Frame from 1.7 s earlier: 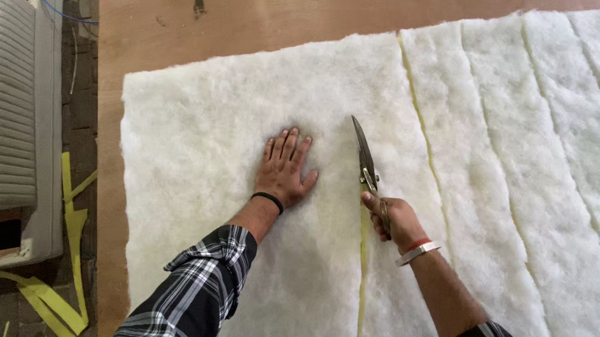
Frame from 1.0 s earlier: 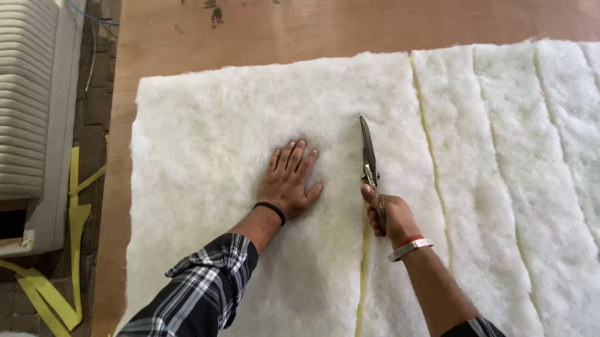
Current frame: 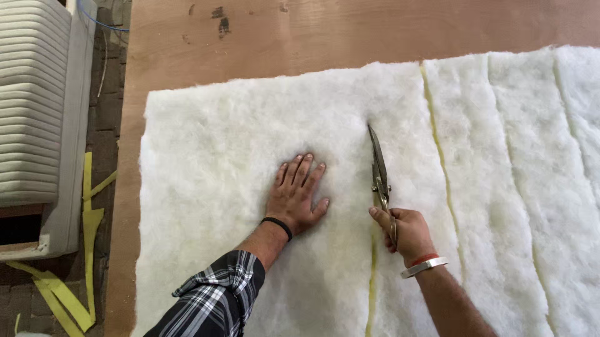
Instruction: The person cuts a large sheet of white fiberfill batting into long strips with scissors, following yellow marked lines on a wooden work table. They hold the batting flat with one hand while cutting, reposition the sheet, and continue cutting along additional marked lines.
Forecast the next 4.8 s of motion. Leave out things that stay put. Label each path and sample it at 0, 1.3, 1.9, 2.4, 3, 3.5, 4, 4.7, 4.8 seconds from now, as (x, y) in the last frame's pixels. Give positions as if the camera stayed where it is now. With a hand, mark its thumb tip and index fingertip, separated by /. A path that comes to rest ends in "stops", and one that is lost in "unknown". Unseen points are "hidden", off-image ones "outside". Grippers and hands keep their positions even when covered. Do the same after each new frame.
large metal scissors: (381, 184) (379, 149) (376, 139) (376, 135) (376, 115) (368, 104) (392, 167) (397, 302) (403, 303)
left hand: (324, 200)/(321, 163) (326, 201)/(320, 164) (324, 204)/(320, 166) (325, 202)/(321, 166) (329, 207)/(324, 169) (325, 205)/(321, 166) (317, 197)/(315, 161) (322, 258)/(316, 224) (307, 304)/(302, 268)
right hand: (372, 209)/(383, 228) (375, 162)/(387, 187) (371, 149)/(385, 175) (374, 150)/(385, 170) (370, 131)/(388, 149) (358, 120)/(372, 138) (380, 195)/(385, 216) outside outside

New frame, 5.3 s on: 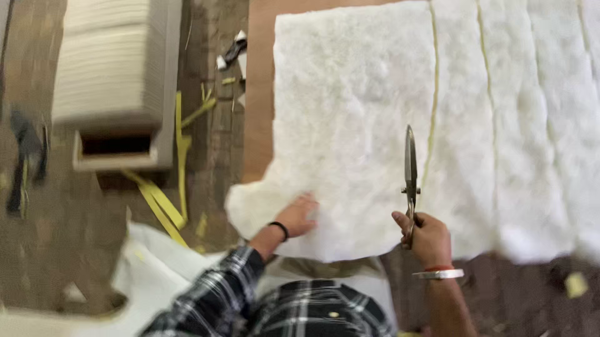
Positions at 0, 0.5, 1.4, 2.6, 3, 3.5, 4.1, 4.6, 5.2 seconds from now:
large metal scissors: (411, 187) (349, 217) (337, 244) (265, 247) (229, 223) (249, 205) (246, 212) (243, 213) (255, 214)
white fiberfill batting sheet: (427, 126) (436, 133) (405, 144) (349, 163) (350, 146) (357, 148) (359, 146) (355, 147) (349, 149)
left hand: (316, 222)/(318, 202) (274, 211)/(278, 203) (252, 212)/(258, 206) (284, 175)/(298, 184) (301, 190)/(301, 193) (308, 201)/(308, 204) (294, 200)/(316, 209) (305, 186)/(314, 200) (297, 187)/(298, 193)
right hand: (393, 215)/(402, 232) (329, 238)/(330, 255) (315, 260)/(315, 273) (230, 252)/(228, 258) (199, 213)/(197, 215) (230, 194)/(224, 193) (227, 204)/(217, 207) (218, 207)/(209, 210) (231, 202)/(222, 214)

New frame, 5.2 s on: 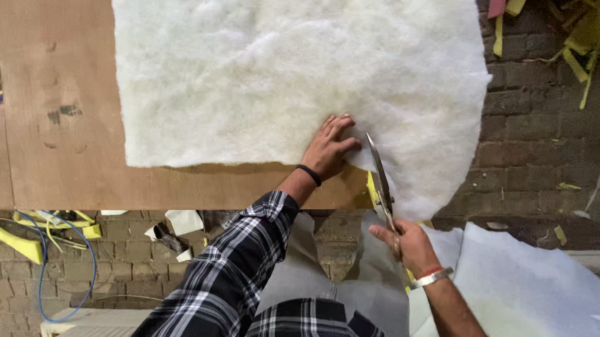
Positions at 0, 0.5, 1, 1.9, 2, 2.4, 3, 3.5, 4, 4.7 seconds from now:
large metal scissors: (385, 198) (392, 198) (393, 200) (394, 208) (397, 207) (403, 201) (399, 169) (390, 148) (386, 135) (387, 126)
white fiberfill batting sheet: (305, 80) (306, 82) (306, 84) (312, 91) (311, 91) (315, 92) (320, 82) (330, 72) (336, 67) (329, 64)
left hand: (347, 149)/(357, 145) (347, 155)/(355, 148) (354, 155)/(358, 151) (345, 159)/(352, 154) (343, 155)/(349, 151) (341, 144)/(344, 135) (325, 125)/(319, 110) (325, 122)/(308, 96) (327, 124)/(310, 98) (331, 126)/(315, 99)
right hand: (372, 228)/(386, 240) (384, 230)/(397, 242) (390, 233)/(403, 247) (396, 240)/(399, 250) (402, 234)/(407, 250) (412, 228)/(415, 244) (403, 200)/(416, 209) (398, 178)/(409, 185) (395, 158)/(406, 170) (400, 151)/(411, 158)

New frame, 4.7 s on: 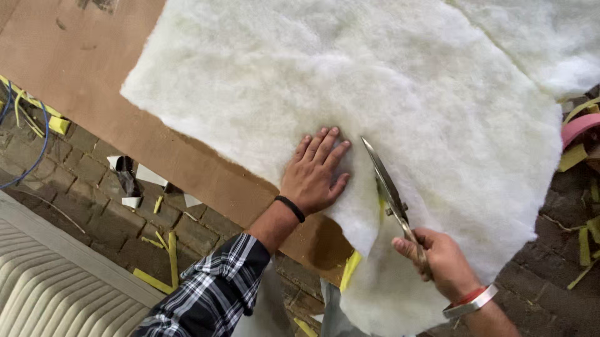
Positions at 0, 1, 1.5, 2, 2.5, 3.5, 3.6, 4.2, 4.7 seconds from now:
large metal scissors: (397, 206) (406, 211) (397, 190) (400, 188) (392, 177) (396, 180) (393, 172) (388, 155) (383, 144)
white fiberfill batting sheet: (380, 117) (379, 108) (388, 106) (376, 92) (377, 79) (371, 86) (369, 84) (375, 76) (354, 23)
left hand: (346, 174)/(346, 140) (348, 181)/(349, 146) (346, 181)/(349, 151) (352, 188)/(353, 158) (349, 191)/(349, 161) (351, 149)/(345, 142) (351, 147)/(346, 140) (352, 149)/(349, 142) (334, 132)/(334, 131)
right hand: (395, 239)/(401, 250) (405, 247)/(421, 260) (398, 221)/(407, 232) (403, 221)/(414, 234) (396, 211)/(412, 224) (409, 214)/(414, 225) (404, 204)/(412, 215) (398, 185)/(404, 193) (394, 170)/(405, 182)

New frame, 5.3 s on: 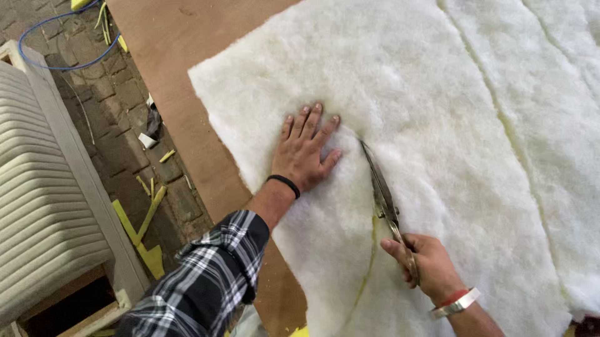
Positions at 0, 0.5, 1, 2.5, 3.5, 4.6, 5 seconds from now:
large metal scissors: (388, 211) (387, 196) (403, 223) (382, 156) (382, 168) (369, 133) (370, 135)
left hand: (338, 152)/(336, 115) (339, 154)/(338, 118) (342, 160)/(340, 123) (343, 163)/(340, 125) (314, 98)/(307, 59) (318, 107)/(312, 64) (320, 107)/(315, 65)
right hand: (384, 241)/(398, 263) (382, 225)/(400, 247) (406, 252)/(408, 273) (379, 185)/(399, 203) (380, 194)/(388, 209) (366, 152)/(383, 177) (367, 158)/(386, 181)

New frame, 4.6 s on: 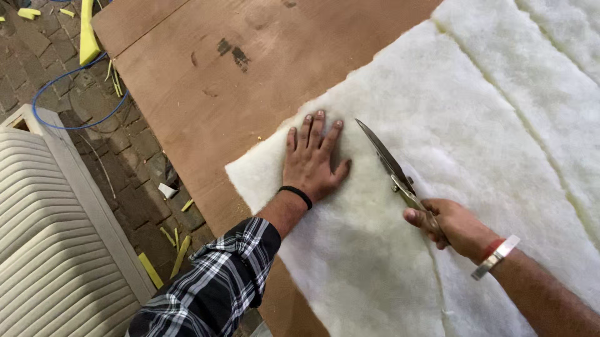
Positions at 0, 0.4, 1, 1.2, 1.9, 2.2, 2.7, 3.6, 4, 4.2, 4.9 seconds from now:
large metal scissors: (403, 184) (405, 187) (405, 181) (443, 226) (421, 229) (415, 220) (422, 231) (398, 195) (395, 184) (395, 188) (419, 244)
white fiberfill batting sheet: (455, 178) (455, 178) (455, 178) (455, 178) (450, 187) (448, 184) (448, 184) (448, 184) (448, 184) (448, 184) (448, 189)
left hand: (347, 162)/(337, 120) (349, 163)/(341, 121) (349, 166)/(340, 124) (348, 165)/(339, 122) (347, 176)/(353, 148) (342, 147)/(336, 110) (345, 161)/(341, 121) (350, 169)/(341, 133) (354, 169)/(344, 132) (353, 168)/(343, 131) (342, 144)/(337, 131)
right hand: (403, 208)/(423, 231) (405, 215)/(427, 235) (406, 209)/(427, 231) (452, 269)/(472, 279) (419, 267)/(436, 279) (413, 256)/(431, 268) (423, 270)/(449, 282) (395, 228)/(417, 242) (391, 215)/(424, 238) (392, 222)/(420, 241) (420, 284)/(444, 299)

